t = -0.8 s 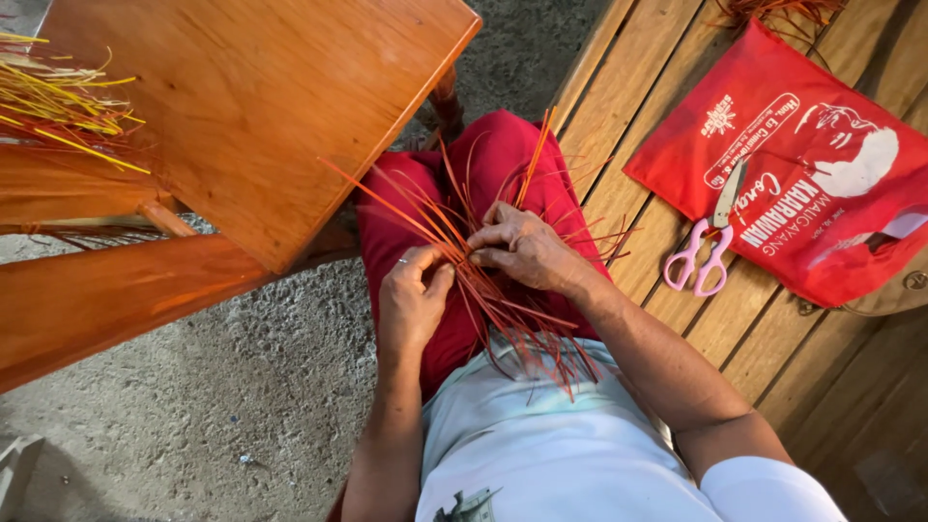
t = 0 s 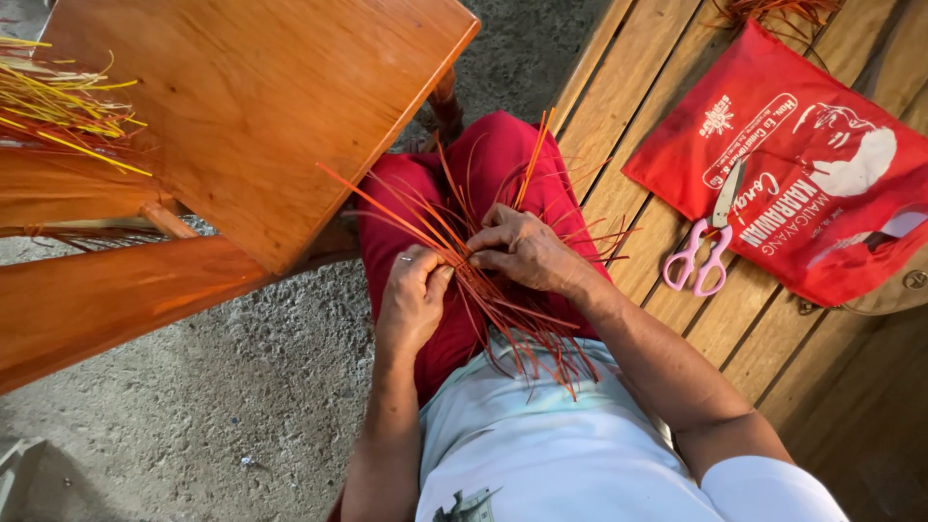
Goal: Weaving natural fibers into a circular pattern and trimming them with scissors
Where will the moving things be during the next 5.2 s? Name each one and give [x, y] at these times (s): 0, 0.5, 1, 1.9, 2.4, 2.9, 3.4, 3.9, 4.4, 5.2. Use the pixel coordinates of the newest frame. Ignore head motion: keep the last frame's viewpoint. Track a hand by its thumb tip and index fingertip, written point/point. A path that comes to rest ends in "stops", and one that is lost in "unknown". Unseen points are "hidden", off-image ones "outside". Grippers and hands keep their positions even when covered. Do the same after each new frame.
right hand: [473, 258]/[466, 253] [472, 259]/[466, 253] [471, 259]/[462, 253] [468, 293]/[457, 260] [466, 281]/[453, 257] [460, 269]/[456, 257] [466, 297]/[454, 281] [474, 284]/[464, 261] [462, 281]/[447, 268] [472, 301]/[454, 291]

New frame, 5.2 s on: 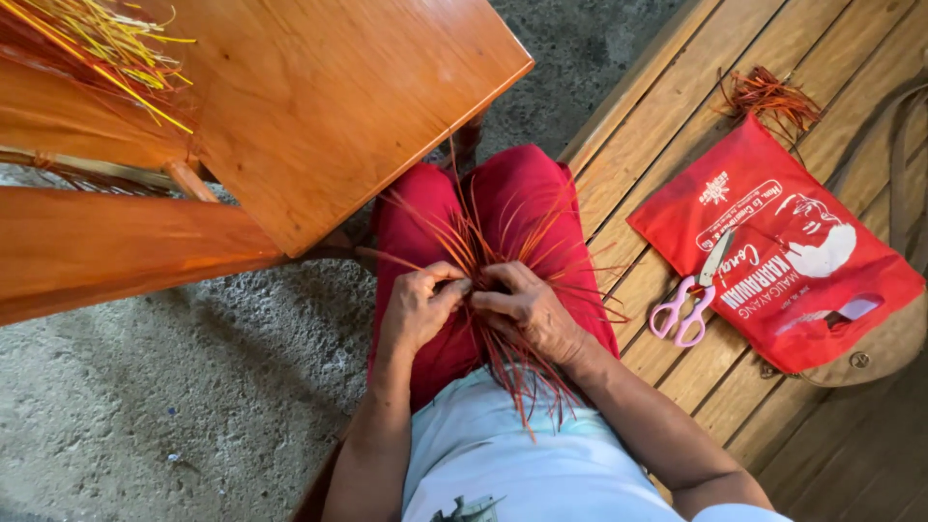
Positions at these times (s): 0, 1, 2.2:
right hand: [483, 311]/[467, 299] [484, 286]/[480, 275] [476, 298]/[469, 286]

